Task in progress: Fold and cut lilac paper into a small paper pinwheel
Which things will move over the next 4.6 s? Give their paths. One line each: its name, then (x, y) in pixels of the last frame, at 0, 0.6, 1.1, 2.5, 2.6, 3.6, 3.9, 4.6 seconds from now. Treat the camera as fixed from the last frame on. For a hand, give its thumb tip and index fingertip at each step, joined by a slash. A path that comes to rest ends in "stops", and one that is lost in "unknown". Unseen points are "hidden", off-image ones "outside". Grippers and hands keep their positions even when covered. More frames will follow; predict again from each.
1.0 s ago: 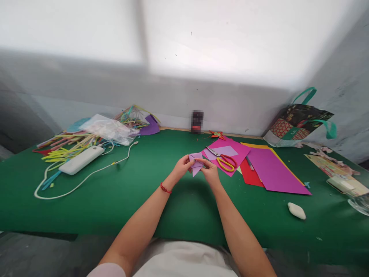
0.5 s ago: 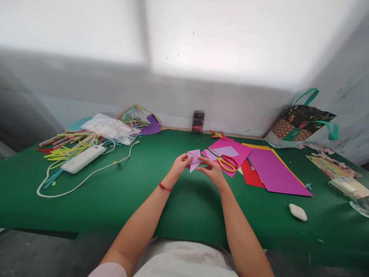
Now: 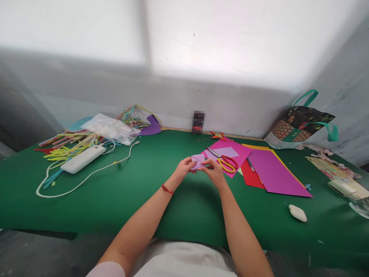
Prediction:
left hand: (199, 162)/(197, 163) (192, 155)/(196, 163) (198, 159)/(194, 165) (195, 159)/(194, 159) (194, 159)/(192, 159) (195, 163)/(193, 160) stops
right hand: (198, 168)/(202, 165) (198, 163)/(202, 164) (197, 163)/(202, 165) (200, 160)/(198, 157) (199, 161)/(197, 161) (195, 165)/(197, 163) (195, 168)/(195, 165) (195, 164)/(197, 166)

